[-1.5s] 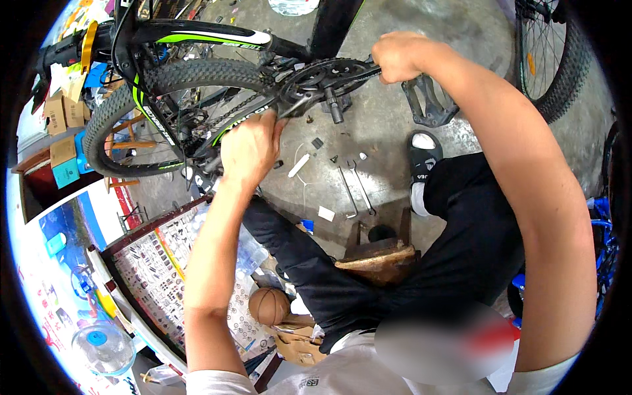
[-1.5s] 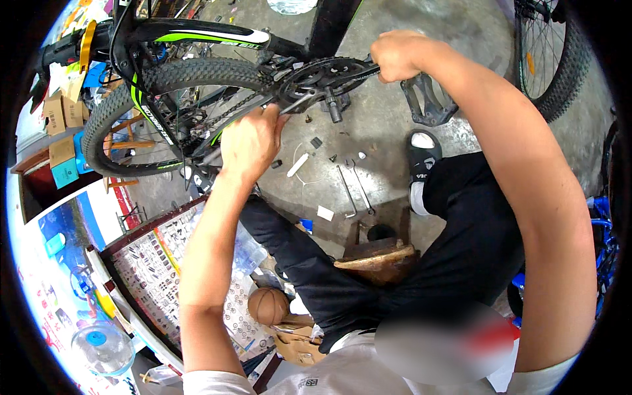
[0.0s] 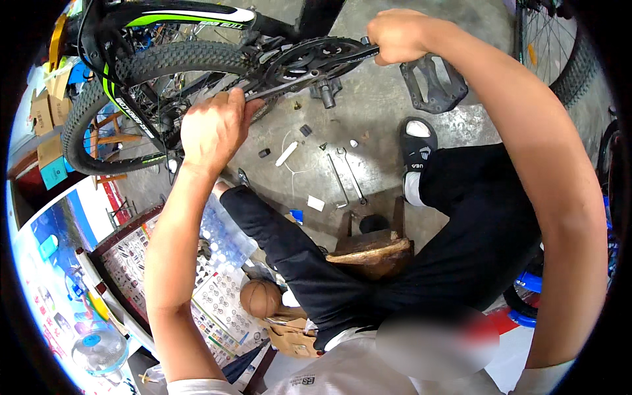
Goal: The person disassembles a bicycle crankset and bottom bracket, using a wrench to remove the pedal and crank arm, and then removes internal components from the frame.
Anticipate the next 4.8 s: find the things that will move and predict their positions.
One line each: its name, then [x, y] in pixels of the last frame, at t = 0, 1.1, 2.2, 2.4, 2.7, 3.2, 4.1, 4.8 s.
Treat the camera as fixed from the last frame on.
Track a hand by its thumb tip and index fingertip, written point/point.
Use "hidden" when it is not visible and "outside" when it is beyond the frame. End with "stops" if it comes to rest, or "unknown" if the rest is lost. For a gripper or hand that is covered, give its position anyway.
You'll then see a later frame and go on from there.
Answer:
adjustable wrench: [265, 94] [297, 138] [377, 85] [377, 124] [314, 187] [301, 190] stops
left hand: [258, 102]/[233, 110] [296, 164]/[290, 173] [415, 84]/[424, 85] [390, 130]/[396, 137] [330, 200]/[321, 207] [333, 103]/[330, 109] [306, 86]/[336, 83] [310, 81]/[333, 85]

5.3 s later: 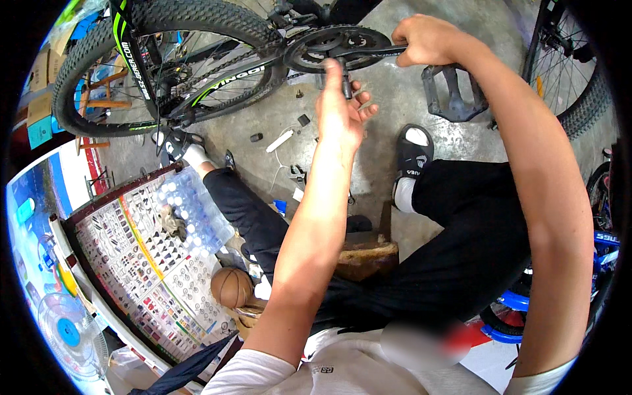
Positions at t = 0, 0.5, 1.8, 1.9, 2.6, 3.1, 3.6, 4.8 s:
cylindrical crank puller tool: [346, 81] [340, 79] [345, 86] [343, 88] [324, 128] [325, 116] stops
black crankset with chainrings and pedal: [371, 51] [370, 52] [370, 51] [369, 51] [368, 52] [370, 52] [365, 51] [333, 108]
left hand: [326, 71]/[356, 78] [324, 73]/[353, 77] [327, 67]/[348, 80] [331, 72]/[347, 84] [333, 130]/[326, 134] [366, 210]/[354, 201] [360, 207]/[352, 201] [363, 206]/[353, 201]
right hand: [406, 61]/[410, 50] [404, 61]/[407, 50] [406, 62]/[403, 48] [405, 62]/[403, 47] [403, 61]/[410, 50] [401, 63]/[409, 52] [402, 56]/[404, 50] [350, 123]/[361, 113]

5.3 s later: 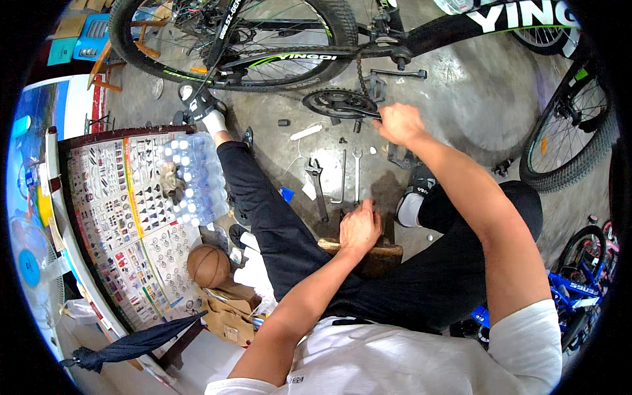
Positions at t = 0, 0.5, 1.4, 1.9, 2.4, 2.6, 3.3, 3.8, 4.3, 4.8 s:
black crankset with chainrings and pedal: [361, 111] [327, 116] [468, 102] [465, 90] stops
left hand: [376, 211]/[368, 205] [378, 213]/[371, 212] [379, 217]/[372, 216] [379, 218]/[372, 218] [374, 219]/[368, 219] [378, 221]/[372, 218] [373, 222]/[369, 216] [375, 216]/[369, 215] [378, 215]/[372, 216] [379, 211]/[372, 208]
right hand: [375, 125]/[388, 122] [343, 134]/[352, 130] [470, 120]/[474, 122] [463, 103]/[467, 102] [408, 175]/[415, 159] [394, 203]/[400, 184] [399, 213]/[399, 194] [394, 161]/[403, 150] [396, 99]/[402, 104] [347, 127]/[356, 121]

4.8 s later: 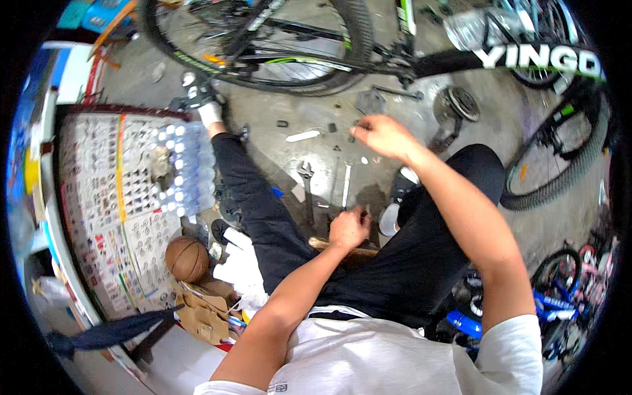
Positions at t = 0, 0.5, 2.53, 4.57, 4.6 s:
left hand: [369, 218]/[362, 213] [231, 241]/[234, 239] unknown
right hand: [354, 133]/[362, 130] [333, 149]/[333, 137] [318, 200]/[321, 192] [371, 4]/[371, 5] [386, 4]/[381, 6]

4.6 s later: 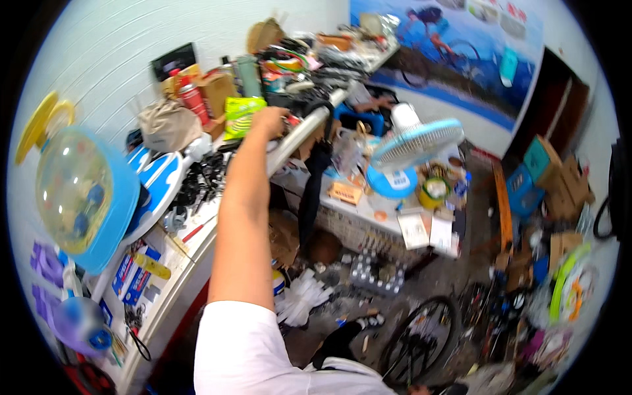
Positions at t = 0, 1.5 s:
left hand: [273, 134]/[280, 124] [362, 327]/[357, 323]
right hand: [413, 391]/[415, 389] [475, 383]/[480, 378]

